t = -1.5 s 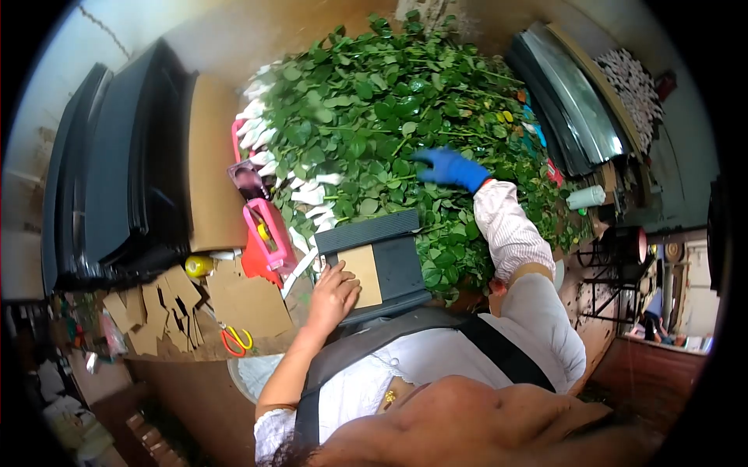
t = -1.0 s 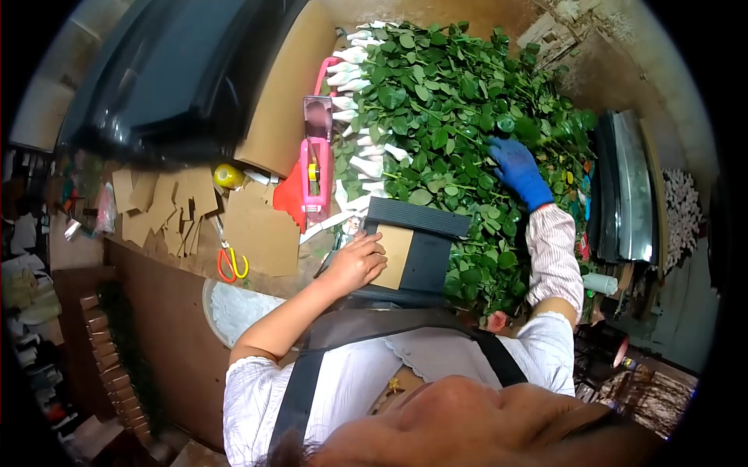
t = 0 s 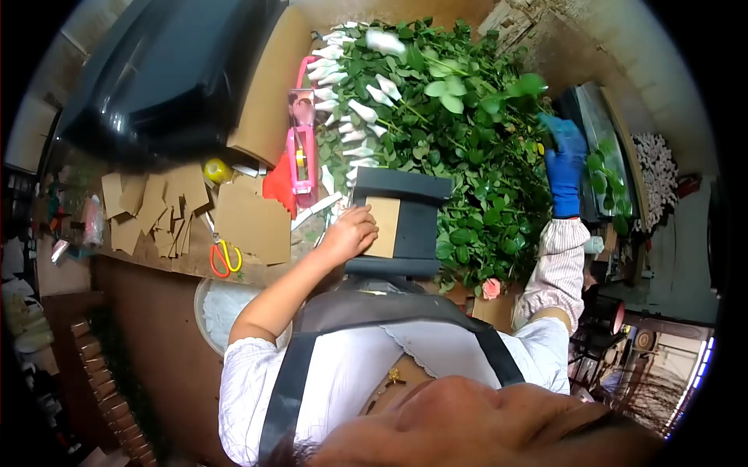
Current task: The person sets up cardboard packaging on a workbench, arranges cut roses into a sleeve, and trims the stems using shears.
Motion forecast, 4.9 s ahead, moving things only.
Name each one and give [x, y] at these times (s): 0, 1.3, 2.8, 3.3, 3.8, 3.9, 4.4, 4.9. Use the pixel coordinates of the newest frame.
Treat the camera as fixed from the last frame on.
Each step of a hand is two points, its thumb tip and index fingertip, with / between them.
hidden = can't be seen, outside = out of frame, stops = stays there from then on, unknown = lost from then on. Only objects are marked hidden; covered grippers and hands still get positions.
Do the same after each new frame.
long-stemmed pink rose: [497, 99] [439, 259] [440, 265] stops
long-stemmed pink rose: hidden [450, 146] [485, 132] [448, 249] [446, 249] [447, 251] [443, 253] [439, 251]
long-stemmed pink rose: hidden hidden hidden hidden [478, 150] [484, 153] [467, 141] [460, 220]
white foam bud net: hidden hidden hidden hidden [379, 138] [383, 142] [357, 79] [359, 215]
white foam bud net: [385, 42] [371, 247] stops
left hand: [374, 236]/[375, 231] [377, 254]/[377, 238] [380, 255]/[381, 245] [378, 256]/[385, 233] [385, 241]/[386, 225] [384, 242]/[387, 228] [383, 242]/[385, 231] [380, 240]/[373, 205]
right hand: [552, 138]/[544, 115] [460, 161]/[463, 142] [507, 155]/[499, 144] [470, 237]/[465, 226] [515, 149]/[503, 139] [536, 163]/[526, 147] [526, 163]/[522, 140] [530, 231]/[524, 214]

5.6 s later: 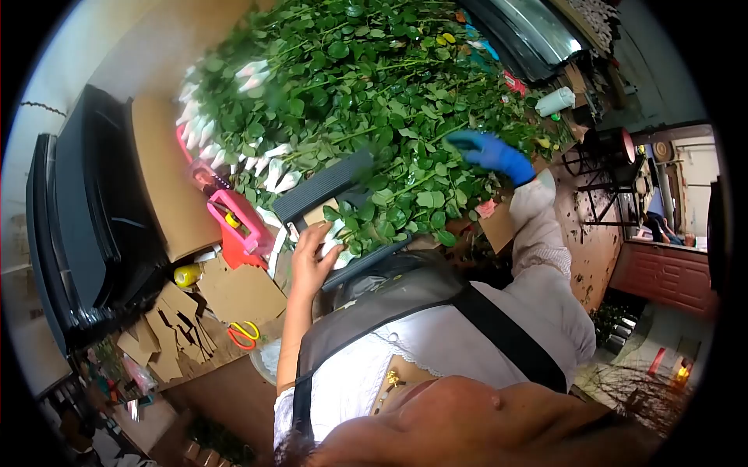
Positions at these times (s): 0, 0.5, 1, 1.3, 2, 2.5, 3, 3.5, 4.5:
long-stemmed pink rose: [409, 196] [395, 197] stops
long-stemmed pink rose: [368, 137] [353, 120] [408, 173] [396, 191] [392, 187] [390, 184] [390, 189] [373, 187] [390, 197]
long-stemmed rose with netted bud: hidden hidden hidden hidden [339, 55] [327, 89] [311, 62] [289, 60] hidden
left hand: [342, 248]/[331, 225] [330, 234]/[328, 227] [330, 231]/[301, 213] [331, 233]/[317, 214] stops
right hand: [465, 157]/[449, 140] [372, 116]/[355, 105] [459, 154]/[432, 150] [438, 173]/[420, 163] [327, 50]/[316, 34] [335, 113]/[327, 102] [396, 141]/[395, 133] [289, 74]/[287, 54] [310, 164]/[283, 169]

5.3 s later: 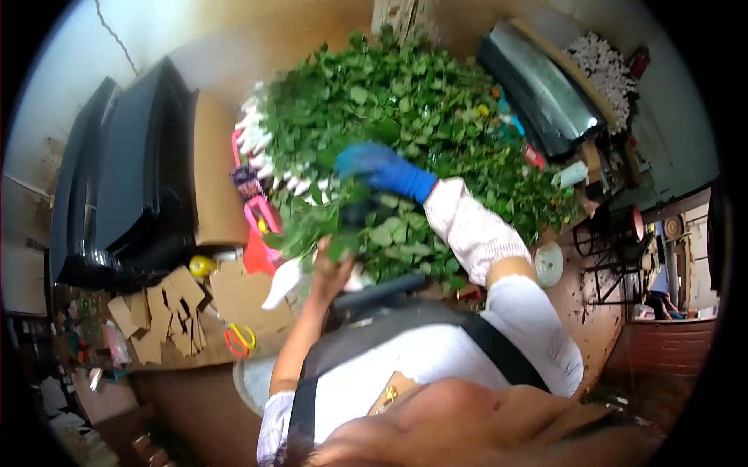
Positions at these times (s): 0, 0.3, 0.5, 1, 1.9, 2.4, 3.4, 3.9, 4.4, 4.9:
long-stemmed pink rose: [345, 193] [316, 208] [404, 210] [397, 223] [404, 212] [408, 213] [402, 222] stops
white foam bud net: [284, 283] [262, 309] [320, 259] [334, 244] [317, 237] hidden hidden hidden hidden hidden
white foam bud net: hidden hidden hidden hidden [338, 257] [340, 257] [343, 256] [287, 284] hidden hidden
white foam bud net: hidden hidden hidden hidden [344, 272] [344, 272] [344, 272] [344, 272] [278, 287] hidden
left hand: [353, 256]/[343, 237] [354, 255]/[342, 237] [352, 254]/[340, 241] [345, 251]/[342, 237] [306, 241]/[310, 247] [341, 248]/[330, 246] [343, 261]/[336, 268] [298, 274]/[298, 278] [291, 277]/[297, 274] [344, 275]/[344, 281]
right hand: [359, 173]/[341, 168] [339, 190]/[316, 189] [436, 200]/[414, 192] [401, 238]/[385, 215] [366, 236]/[372, 228] [365, 239]/[372, 227] [366, 250]/[365, 222] [372, 260]/[368, 222] [375, 263]/[368, 224] [378, 281]/[379, 270]

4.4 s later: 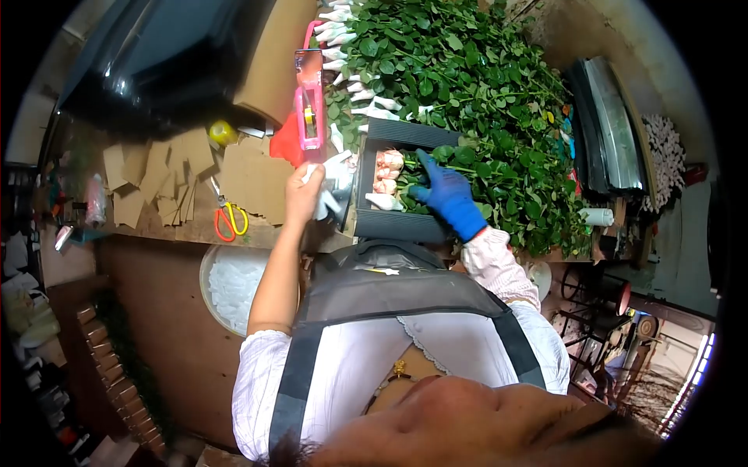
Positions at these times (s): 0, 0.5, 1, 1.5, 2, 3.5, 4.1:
white foam bud net: [385, 202] [384, 199] [271, 251] hidden hidden hidden hidden
left hand: [324, 170]/[330, 170] [379, 190]/[373, 197] [279, 252]/[273, 254] [388, 210]/[376, 163] [392, 193]/[381, 162] [392, 171]/[385, 160] [391, 171]/[379, 165]
right hand: [413, 192]/[421, 153] [409, 211]/[412, 201] [413, 207]/[412, 205] [412, 210]/[414, 205] [401, 200]/[404, 193] [401, 177]/[405, 173] [413, 171]/[405, 152]

